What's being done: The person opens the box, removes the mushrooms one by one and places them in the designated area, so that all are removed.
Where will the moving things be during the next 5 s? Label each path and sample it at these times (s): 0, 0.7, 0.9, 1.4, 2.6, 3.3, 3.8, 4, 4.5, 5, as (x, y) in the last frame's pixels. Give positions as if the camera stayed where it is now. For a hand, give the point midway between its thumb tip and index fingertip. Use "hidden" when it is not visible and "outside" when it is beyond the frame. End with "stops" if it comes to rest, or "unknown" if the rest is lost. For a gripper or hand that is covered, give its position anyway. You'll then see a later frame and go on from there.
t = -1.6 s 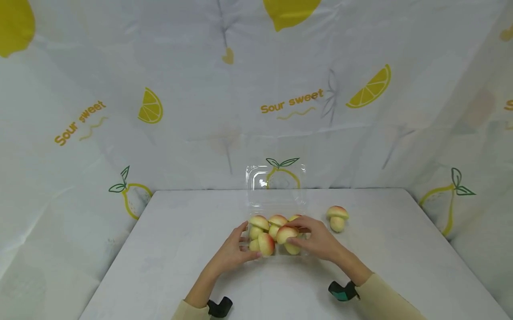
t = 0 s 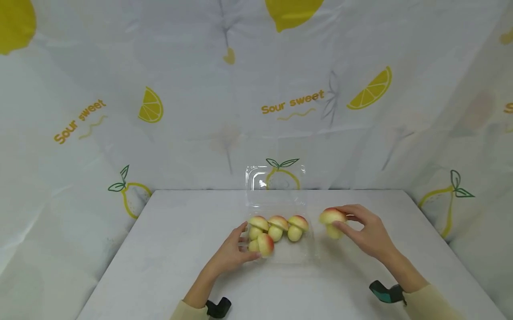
yellow toy mushroom with red-tipped cap: (333, 223) (352, 215) (355, 214) (360, 215) (359, 221) stops
right hand: (342, 220) (364, 210) (366, 208) (372, 208) (370, 214) (372, 209) (356, 211) (350, 211) (333, 216) (317, 223)

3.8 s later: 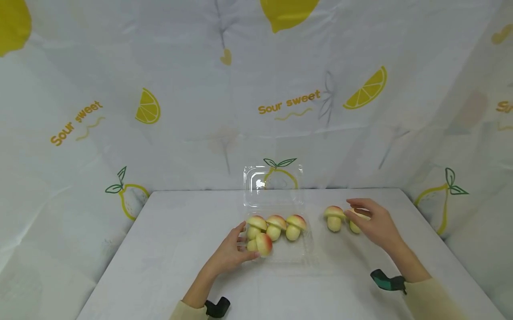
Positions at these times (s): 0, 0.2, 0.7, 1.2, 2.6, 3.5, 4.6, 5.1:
yellow toy mushroom with red-tipped cap: (261, 244) (261, 244) (261, 244) (261, 244) (261, 244) (261, 245) (264, 241) (273, 237)
right hand: (353, 209) (347, 210) (331, 215) (315, 222) (278, 237) (265, 242) (269, 240) (278, 234)

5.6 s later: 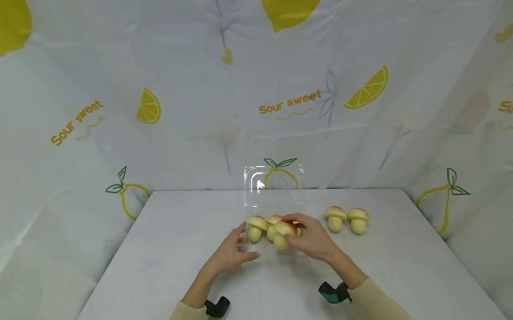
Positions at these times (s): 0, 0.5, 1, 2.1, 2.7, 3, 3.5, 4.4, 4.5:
yellow toy mushroom with red-tipped cap: (284, 235) (297, 231) (314, 228) (350, 222) (372, 217) (379, 214) (380, 215) (380, 225) (379, 225)
right hand: (290, 230) (304, 226) (320, 224) (357, 218) (381, 210) (388, 207) (390, 207) (389, 215) (388, 216)

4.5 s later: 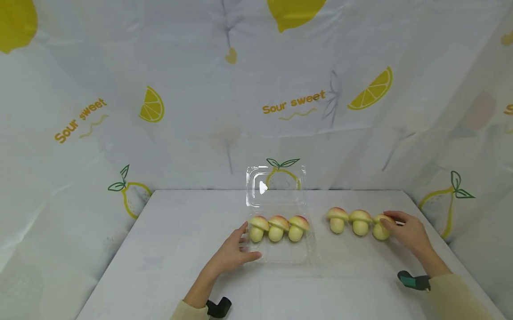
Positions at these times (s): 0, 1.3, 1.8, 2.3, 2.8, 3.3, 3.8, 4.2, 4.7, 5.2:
right hand: (391, 217) (395, 219) (390, 213) (379, 213) (358, 216) (339, 218) (326, 221) (316, 221) (308, 220) (303, 222)

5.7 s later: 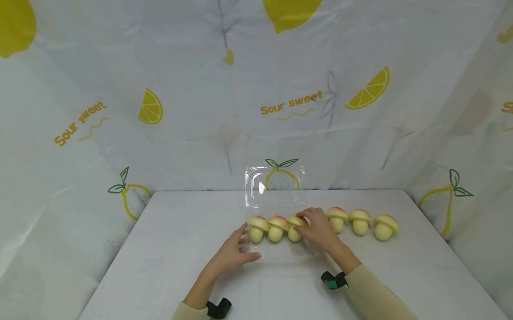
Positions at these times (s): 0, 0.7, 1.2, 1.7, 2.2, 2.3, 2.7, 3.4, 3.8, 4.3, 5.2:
yellow toy mushroom with red-tipped cap: (297, 228) (299, 227) (311, 227) (326, 230) (340, 234) (342, 234) (348, 238) (350, 243) stops
right hand: (301, 223) (306, 220) (317, 221) (332, 224) (348, 227) (350, 228) (354, 231) (355, 236) (355, 236) (352, 228) (318, 221)

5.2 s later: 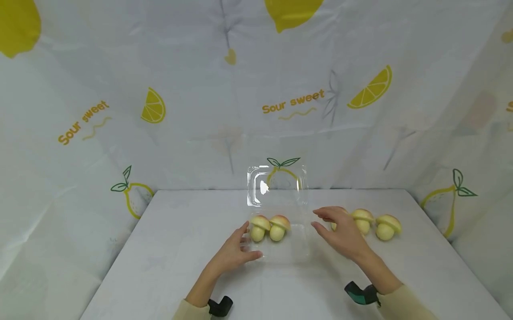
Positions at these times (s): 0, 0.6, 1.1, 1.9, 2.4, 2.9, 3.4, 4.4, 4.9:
yellow toy mushroom with red-tipped cap: (278, 228) (278, 228) (278, 228) (279, 229) (282, 231) (284, 232) (291, 232) (312, 232) (331, 232)
right hand: (320, 220) (302, 221) (291, 220) (285, 221) (286, 223) (287, 224) (294, 224) (317, 223) (339, 226)

